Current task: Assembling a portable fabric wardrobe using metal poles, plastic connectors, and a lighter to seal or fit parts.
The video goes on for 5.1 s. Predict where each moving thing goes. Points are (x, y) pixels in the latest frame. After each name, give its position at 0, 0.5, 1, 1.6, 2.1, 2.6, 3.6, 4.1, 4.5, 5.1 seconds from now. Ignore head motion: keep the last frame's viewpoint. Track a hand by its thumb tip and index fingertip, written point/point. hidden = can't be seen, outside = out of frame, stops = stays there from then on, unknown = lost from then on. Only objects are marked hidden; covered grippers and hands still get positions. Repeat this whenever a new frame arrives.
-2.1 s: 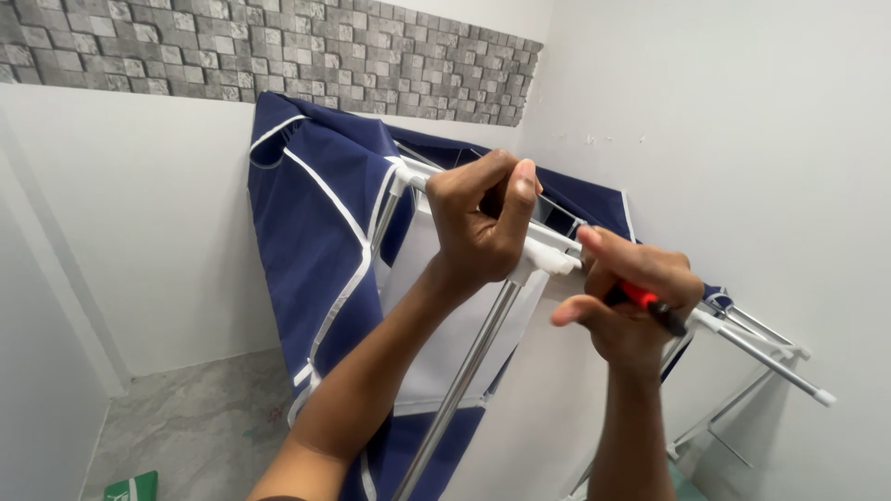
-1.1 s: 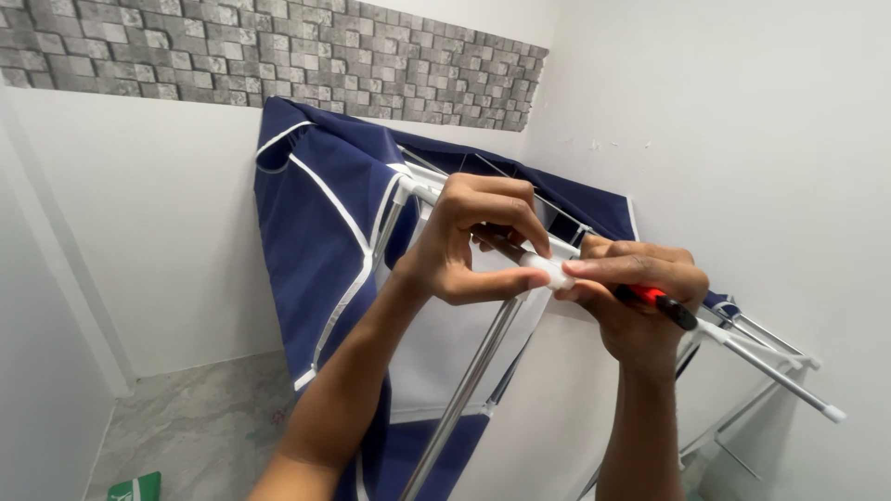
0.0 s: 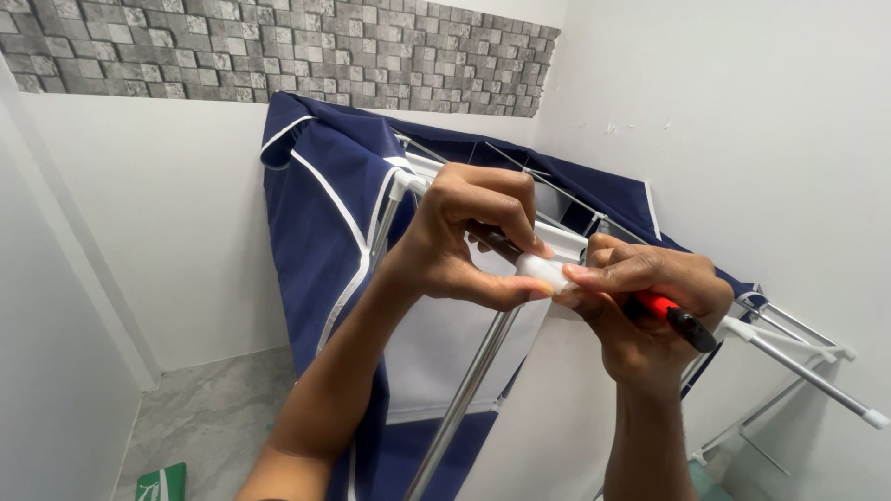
red and black lighter: (668, 312) (670, 310) (682, 316) (661, 334) (636, 370) (635, 378) (547, 338) (527, 319) (507, 327) (531, 341)
navy fabric wardrobe with metal frame: (487, 320) (489, 320) (495, 320) (499, 319) (501, 316) (494, 324) (404, 318) (360, 310) (348, 302) (351, 287)
left hand: (537, 291)/(534, 255) (535, 290)/(535, 254) (536, 302)/(545, 267) (539, 306)/(530, 266) (540, 311)/(530, 268) (522, 287)/(535, 267) (490, 221)/(487, 233) (480, 214)/(468, 234) (478, 200)/(464, 230) (471, 213)/(462, 246)
right hand: (564, 279)/(581, 273) (561, 276)/(582, 277) (579, 312)/(587, 275) (564, 295)/(575, 277) (560, 311)/(576, 282) (554, 327)/(579, 287) (480, 292)/(515, 260) (462, 274)/(492, 253) (446, 285)/(507, 260) (483, 304)/(511, 303)

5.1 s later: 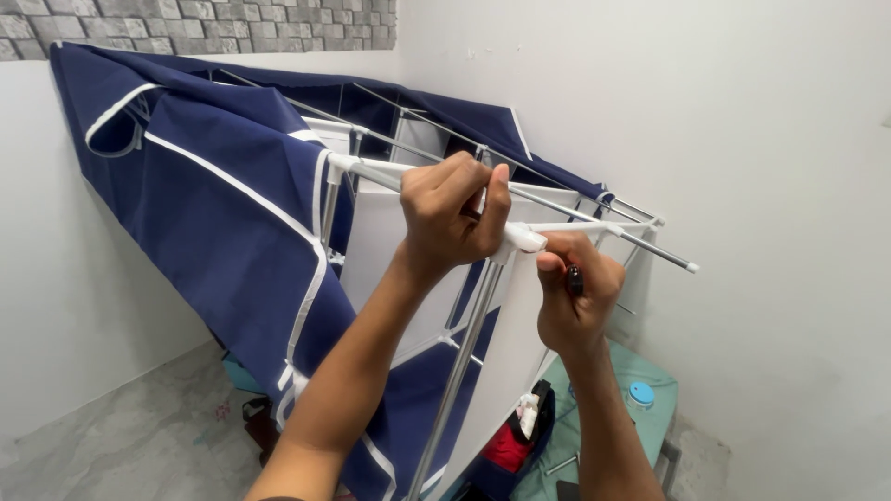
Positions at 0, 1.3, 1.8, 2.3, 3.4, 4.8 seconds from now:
red and black lighter: (574, 280) (588, 307) (590, 303) (610, 315) (583, 412) outside
navy fabric wardrobe with metal frame: (376, 264) (409, 264) (406, 265) (428, 262) (473, 271) (420, 365)
left hand: (502, 166)/(488, 201) (502, 174)/(491, 208) (483, 165)/(475, 203) (500, 154)/(487, 198) (475, 359)/(468, 363) outside
right hand: (526, 254)/(539, 248) (526, 269)/(562, 246) (524, 258)/(552, 237) (537, 258)/(576, 239) (523, 406)/(532, 405) outside

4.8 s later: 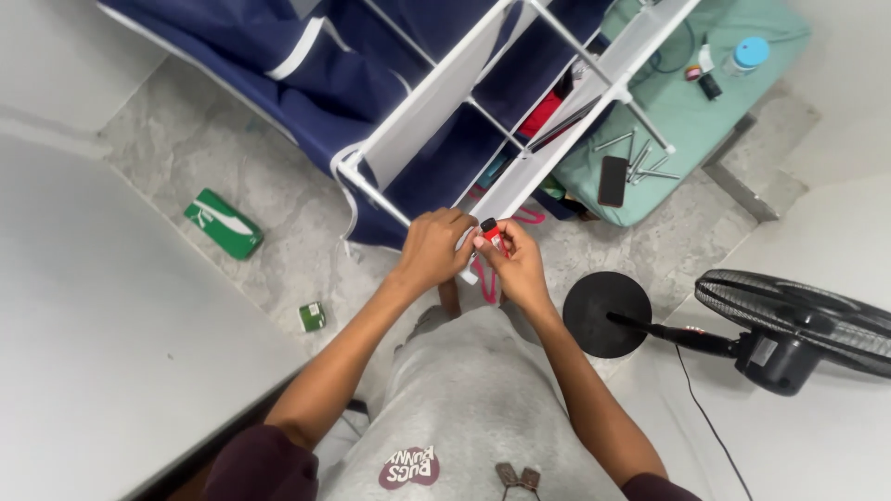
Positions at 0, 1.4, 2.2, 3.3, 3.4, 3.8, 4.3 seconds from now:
red and black lighter: (493, 235) (711, 136) (646, 167) (605, 52) (573, 71) (536, 101) (547, 117)
navy fabric wardrobe with metal frame: (445, 77) outside stops
short metal pole with white end cap: hidden hidden (664, 176) (679, 33) (648, 54) (584, 107) (594, 109)
left hand: (476, 236)/(474, 228) (719, 133)/(713, 133) (651, 165)/(649, 166) (659, 28)/(627, 61) (627, 40)/(595, 79) (575, 86)/(543, 112) (587, 90)/(550, 123)
right hand: (477, 238)/(480, 235) (653, 173)/(653, 166) (645, 173)/(652, 168) (680, 54)/(678, 37) (662, 57)/(649, 49) (589, 115)/(570, 112) (601, 126)/(577, 114)

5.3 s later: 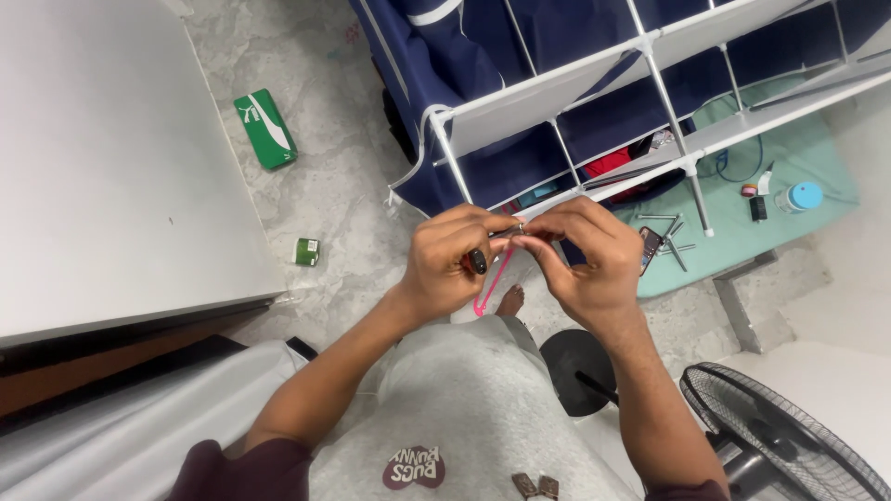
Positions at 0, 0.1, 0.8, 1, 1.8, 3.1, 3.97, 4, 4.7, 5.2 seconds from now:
red and black lighter: (475, 262) (471, 263) (476, 250) (473, 247) (467, 221) (506, 237) (520, 223) (545, 217) (512, 221) (511, 227)
short metal pole with white end cap: (519, 232) (517, 235) (535, 253) (533, 250) (497, 233) (426, 241) (408, 211) (405, 209) (424, 224) (421, 226)
left hand: (517, 245)/(474, 263) (514, 246)/(472, 263) (522, 253)/(480, 264) (517, 254)/(478, 266) (508, 211)/(484, 224) (477, 246)/(485, 221) (463, 220)/(470, 195) (463, 218)/(468, 193) (477, 240)/(473, 217) (477, 239)/(470, 219)
right hand: (516, 240)/(528, 227) (514, 239)/(526, 228) (530, 256)/(541, 253) (531, 254)/(542, 247) (485, 266)/(488, 235) (510, 248)/(514, 227) (516, 229)/(519, 207) (528, 224)/(531, 202) (514, 238)/(510, 212) (508, 244)/(515, 222)

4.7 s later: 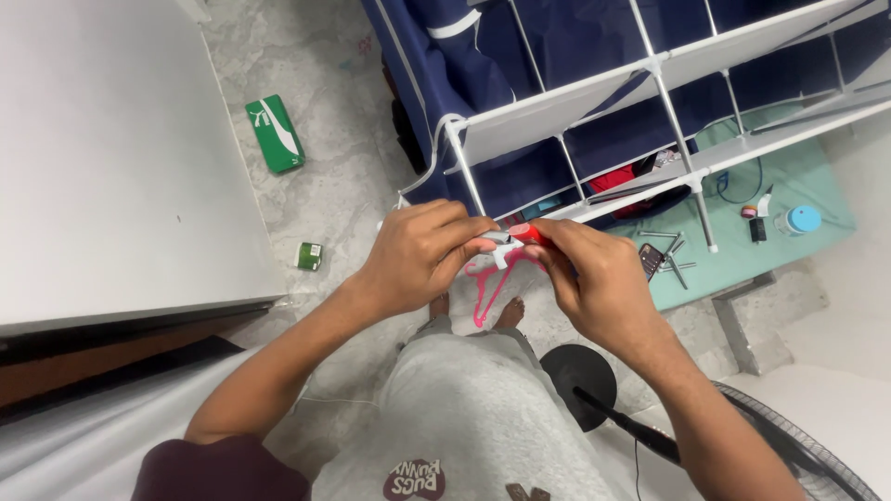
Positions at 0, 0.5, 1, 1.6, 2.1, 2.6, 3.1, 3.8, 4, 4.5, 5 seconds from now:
red and black lighter: (528, 234) (527, 240) (523, 239) (522, 241) (522, 242) (529, 253) (539, 285) (556, 305) (570, 308) (615, 314) (665, 336)
navy fabric wardrobe with metal frame: (615, 86) (615, 86) (615, 86) (615, 86) (615, 86) (615, 86) (615, 86) (688, 133) (754, 156) (813, 199) (854, 212)
short metal pole with white end cap: (444, 232) (441, 234) (437, 234) (441, 226) (443, 225) (450, 222) (522, 281) (547, 297) (563, 301) (609, 303) (660, 318)
left hand: (495, 250)/(490, 228) (495, 249)/(488, 230) (497, 249)/(486, 230) (497, 242)/(489, 224) (500, 241)/(491, 226) (494, 231)/(493, 221) (526, 255)/(533, 254) (527, 210)/(533, 230) (566, 199)/(570, 225) (615, 194)/(611, 223) (648, 166)/(639, 205)
right hand: (529, 250)/(526, 225) (523, 255)/(531, 234) (524, 252)/(530, 237) (519, 255)/(516, 247) (512, 252)/(515, 255) (524, 244)/(508, 254) (521, 281)/(524, 268) (543, 299)/(544, 288) (558, 298)/(559, 285) (598, 292)/(605, 281) (654, 317)/(667, 301)

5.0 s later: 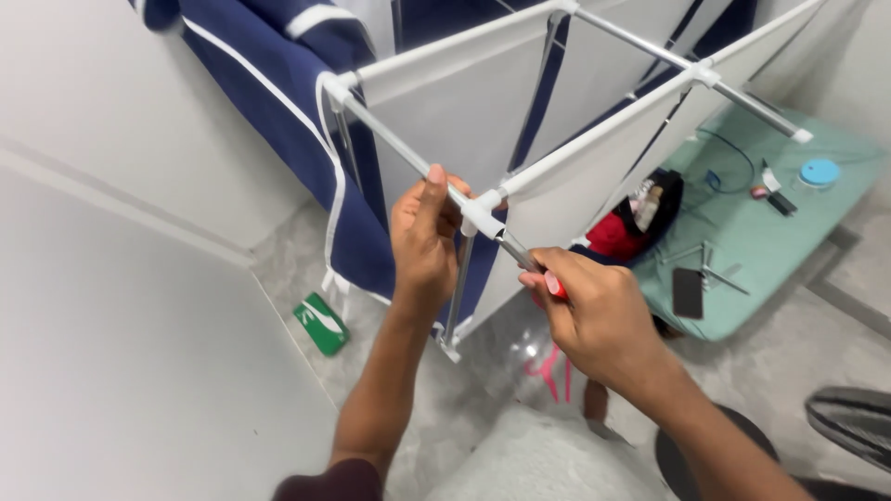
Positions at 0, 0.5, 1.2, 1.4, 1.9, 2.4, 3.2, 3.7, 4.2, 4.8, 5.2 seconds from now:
red and black lighter: (554, 285) (572, 280) (525, 271) (525, 268) (531, 264) (531, 275) (541, 252) (535, 255) (538, 246) (608, 304) (568, 296)
navy fabric wardrobe with metal frame: (515, 111) (520, 117) (513, 108) (511, 108) (508, 108) (506, 109) (498, 105) (495, 108) (498, 106) (496, 104) (520, 95)
short metal pole with white end cap: (537, 273) (540, 274) (496, 285) (496, 288) (496, 266) (505, 268) (507, 257) (510, 255) (516, 248) (560, 280) (538, 280)
left hand: (430, 172)/(463, 200) (395, 165)/(440, 189) (366, 153)/(414, 177) (367, 152)/(414, 176) (373, 153)/(416, 177) (408, 167)/(422, 177) (435, 206)/(418, 167) (447, 222)/(421, 168) (452, 223)/(428, 173) (446, 202)/(438, 170) (431, 173)/(435, 149)
right hand: (532, 275)/(533, 255) (529, 287)/(542, 295) (485, 269)/(462, 280) (489, 263)/(464, 287) (488, 263)/(473, 277) (488, 271)/(493, 246) (496, 254)/(489, 258) (489, 257)/(467, 222) (496, 255)/(490, 235) (550, 292)/(531, 252) (499, 272)/(493, 237)

